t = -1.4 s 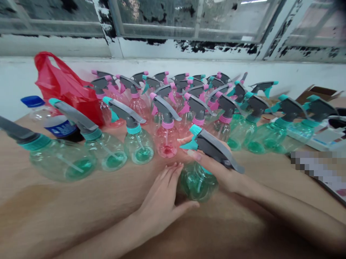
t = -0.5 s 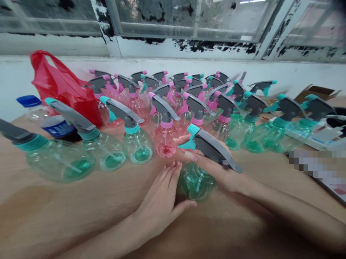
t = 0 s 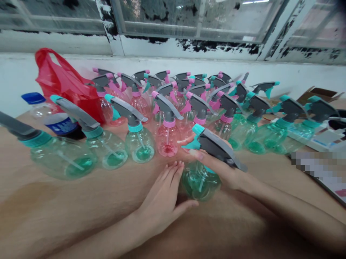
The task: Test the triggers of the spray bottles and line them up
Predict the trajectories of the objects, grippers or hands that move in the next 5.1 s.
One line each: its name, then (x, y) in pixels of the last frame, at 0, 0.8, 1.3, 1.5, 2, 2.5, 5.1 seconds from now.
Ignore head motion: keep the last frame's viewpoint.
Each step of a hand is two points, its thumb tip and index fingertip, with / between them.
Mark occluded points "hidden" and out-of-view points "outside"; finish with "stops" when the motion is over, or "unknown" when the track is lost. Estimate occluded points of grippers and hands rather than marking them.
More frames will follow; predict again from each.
green spray bottle with teal trigger: (203, 169) (204, 168) (205, 168) (203, 168) (203, 168) (205, 169) (3, 177)
green spray bottle with teal trigger: (54, 151) (54, 151) (54, 151) (54, 151) (54, 151) (54, 151) (50, 165)
left hand: (199, 204)/(185, 166) (191, 201)/(180, 167) (191, 200)/(180, 168) (191, 200)/(179, 167) (191, 199)/(181, 167) (190, 200)/(180, 167) (4, 188)/(1, 167)
right hand: (191, 152)/(185, 147) (191, 157)/(188, 146) (192, 152)/(197, 157) (192, 152)/(191, 150) (191, 152)/(189, 149) (192, 151)/(203, 159) (2, 147)/(44, 134)

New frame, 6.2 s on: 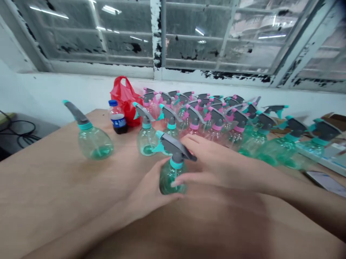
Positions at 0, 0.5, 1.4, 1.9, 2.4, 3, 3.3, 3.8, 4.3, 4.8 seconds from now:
green spray bottle with teal trigger: (174, 170) (222, 171) (221, 151) stops
left hand: (184, 196)/(174, 159) (228, 204)/(220, 163) (193, 187)/(195, 158) (193, 185)/(194, 161) stops
right hand: (174, 182)/(181, 163) (211, 157)/(209, 148) (211, 144)/(216, 148) (209, 146)/(207, 140) (209, 147)/(205, 140) (209, 146)/(210, 144) (209, 148)/(206, 140) (208, 147)/(204, 138) (209, 148)/(210, 147) (208, 147)/(207, 141)

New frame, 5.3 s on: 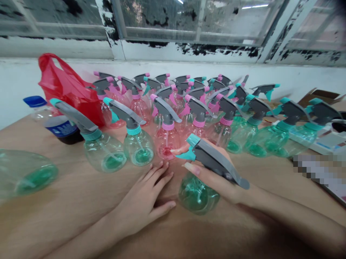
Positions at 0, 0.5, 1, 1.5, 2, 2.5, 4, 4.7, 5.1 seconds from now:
green spray bottle with teal trigger: (201, 181) (201, 182) (202, 181) (201, 181) (201, 182) (201, 182) outside (53, 171) (54, 164)
green spray bottle with teal trigger: (99, 145) (99, 145) (99, 145) (99, 145) (99, 145) (99, 145) (99, 145) (103, 151) (93, 173)
right hand: (184, 169)/(182, 158) (184, 169)/(184, 157) (186, 168)/(183, 158) (186, 168)/(182, 156) (187, 169)/(184, 157) (185, 172)/(192, 167) unknown

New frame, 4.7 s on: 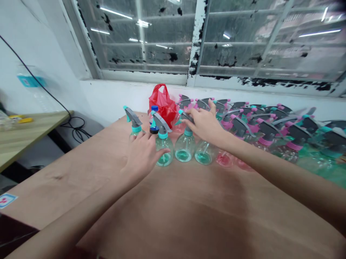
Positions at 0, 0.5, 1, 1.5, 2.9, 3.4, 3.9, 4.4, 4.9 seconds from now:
green spray bottle with teal trigger: (163, 143) (162, 140) (162, 135) stops
green spray bottle with teal trigger: (186, 140) (187, 151) (206, 176) (239, 187) (265, 178) (263, 180) (267, 180) (271, 181) (270, 181)
left hand: (167, 146)/(159, 142) (166, 143)/(159, 135) (211, 208)/(199, 164) (250, 214)/(237, 174) (234, 202)/(246, 168) (233, 203)/(239, 173) (235, 205)/(232, 179) stops
right hand: (183, 119)/(185, 115) (184, 130)/(184, 125) (210, 153)/(207, 152) (260, 198)/(250, 163) (265, 160)/(259, 152) (263, 164)/(257, 152) unknown

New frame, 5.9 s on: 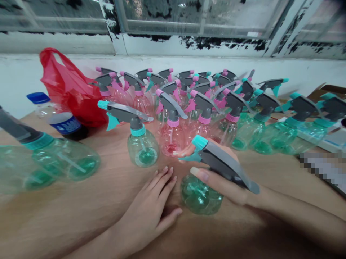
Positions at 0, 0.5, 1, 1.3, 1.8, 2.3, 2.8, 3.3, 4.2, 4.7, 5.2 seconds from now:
green spray bottle with teal trigger: (204, 183) (204, 181) (204, 182) (205, 182) (203, 179) (203, 180) (204, 180) (204, 180) (199, 194) outside (80, 226)
right hand: (192, 176)/(186, 160) (190, 173)/(182, 156) (190, 172)/(181, 154) (193, 174)/(194, 168) (189, 168)/(185, 152) (189, 168)/(184, 150) (190, 171)/(191, 160) (189, 169)/(188, 155) (180, 179)/(177, 162) unknown

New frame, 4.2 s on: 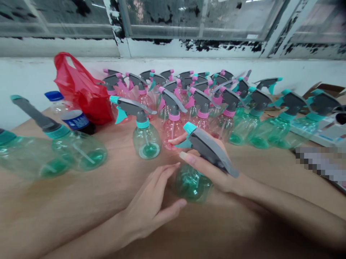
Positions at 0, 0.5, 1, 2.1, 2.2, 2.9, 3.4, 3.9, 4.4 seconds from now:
green spray bottle with teal trigger: (196, 173) (116, 239) (95, 201) (113, 142) (113, 142) (111, 138) stops
green spray bottle with teal trigger: (145, 133) (145, 133) (145, 133) (145, 151) (146, 153) (168, 188) (202, 181) (209, 177) (207, 163)
right hand: (180, 159)/(177, 146) (55, 243)/(83, 199) (79, 235)/(89, 181) (124, 135)/(151, 135) (126, 138)/(153, 139) (148, 218)/(174, 195) (206, 204)/(197, 148) (205, 165)/(203, 150) (197, 148)/(195, 143)

